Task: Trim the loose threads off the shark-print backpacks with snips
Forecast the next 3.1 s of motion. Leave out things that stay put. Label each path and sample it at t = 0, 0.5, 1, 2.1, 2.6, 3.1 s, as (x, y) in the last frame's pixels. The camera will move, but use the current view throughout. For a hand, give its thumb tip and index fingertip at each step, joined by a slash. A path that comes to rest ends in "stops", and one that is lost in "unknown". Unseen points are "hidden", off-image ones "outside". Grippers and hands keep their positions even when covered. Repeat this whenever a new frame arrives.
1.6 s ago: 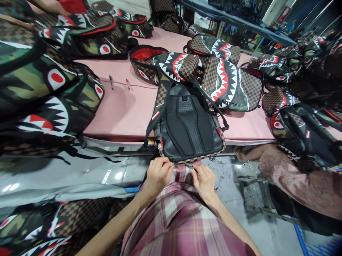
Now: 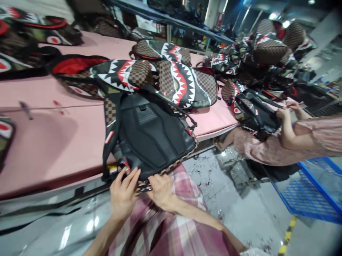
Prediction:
shark-print backpack: (150, 137) (148, 140) (150, 143) (152, 139) (147, 144) (147, 144)
black thread snips: (146, 188) (193, 165) (203, 164) (202, 158) (198, 139) (194, 142)
left hand: (140, 183)/(141, 170) (135, 189)/(140, 176) (186, 160)/(187, 159) (145, 169)/(144, 180) (119, 172)/(109, 185) unknown
right hand: (146, 186)/(149, 183) (186, 166)/(184, 166) (201, 164)/(201, 162) (196, 155)/(198, 151) (191, 141)/(195, 145) (191, 141)/(196, 145)

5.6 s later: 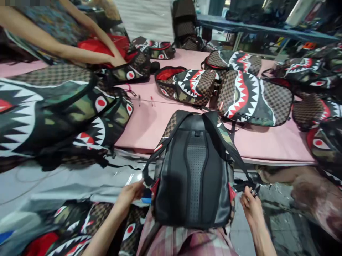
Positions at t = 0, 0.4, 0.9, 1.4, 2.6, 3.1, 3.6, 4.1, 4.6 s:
shark-print backpack: (195, 171) (194, 169) (191, 167) (190, 168) (195, 155) (192, 153) (196, 143) (198, 143) (201, 142)
black thread snips: (254, 191) (258, 191) (214, 174) hidden (244, 130) (235, 139) (214, 148) (228, 139) (226, 127)
right hand: (246, 187)/(248, 196) (254, 188)/(255, 189) (208, 169)/(205, 169) (213, 142)/(204, 140) (238, 122)/(232, 121) (232, 138)/(234, 130) (206, 153)/(207, 140) (224, 139)/(223, 134) (227, 129)/(226, 128)

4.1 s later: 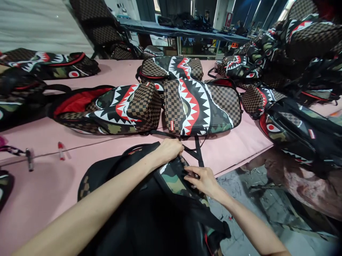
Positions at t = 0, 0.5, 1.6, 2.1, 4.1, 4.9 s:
shark-print backpack: (147, 208) (151, 204) (152, 203) (148, 206) (146, 213) (134, 234)
black thread snips: (191, 174) (187, 154) (183, 153) (231, 177) hidden (179, 186)
left hand: (179, 152)/(178, 155) (183, 143)/(180, 145) (181, 140)/(178, 142) (158, 140)/(158, 135) unknown
right hand: (186, 178)/(184, 169) (188, 156)/(187, 155) (183, 154)/(182, 153) (221, 172)/(220, 172) (183, 141)/(172, 148) (168, 192)/(171, 176)

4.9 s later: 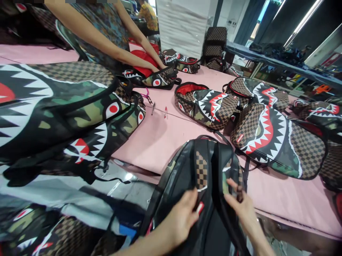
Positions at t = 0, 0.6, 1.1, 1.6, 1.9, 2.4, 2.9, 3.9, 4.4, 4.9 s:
shark-print backpack: (199, 198) (193, 195) (190, 196) (189, 196) (191, 196) (192, 196) (193, 196) (196, 195) stops
black thread snips: (239, 193) (233, 180) (202, 163) (188, 153) (190, 150) (189, 152) (189, 152) (190, 152) (189, 151) (187, 151)
left hand: (195, 203)/(197, 188) (182, 152)/(178, 154) (172, 148)/(178, 143) (179, 149)/(181, 151) (178, 147)/(179, 149) (178, 150)/(180, 154) (179, 150)/(181, 153) stops
right hand: (231, 190)/(231, 178) (224, 173)/(222, 169) (199, 159)/(190, 151) (188, 157)/(189, 147) (191, 154)/(191, 147) (191, 155)/(191, 152) (191, 155)/(191, 152) (190, 154)/(191, 153) (189, 152)/(191, 153) (188, 151)/(189, 152)

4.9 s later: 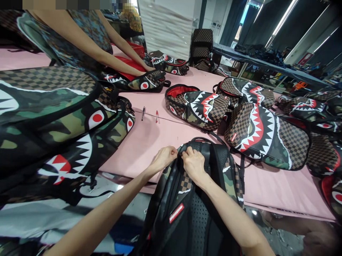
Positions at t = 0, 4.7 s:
shark-print backpack: (194, 199) (116, 103)
shark-print backpack: (267, 136) (303, 235)
right hand: (184, 156)/(185, 157) (280, 222)/(282, 229)

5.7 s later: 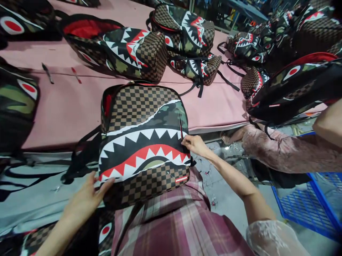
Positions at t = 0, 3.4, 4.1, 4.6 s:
shark-print backpack: (144, 144) (145, 107) (155, 113) (154, 112)
black pen: (48, 73) hidden (187, 130) (187, 131)
right hand: (185, 146)/(184, 148) (164, 112)/(159, 107) (188, 109)/(185, 111) (188, 109)/(187, 113)

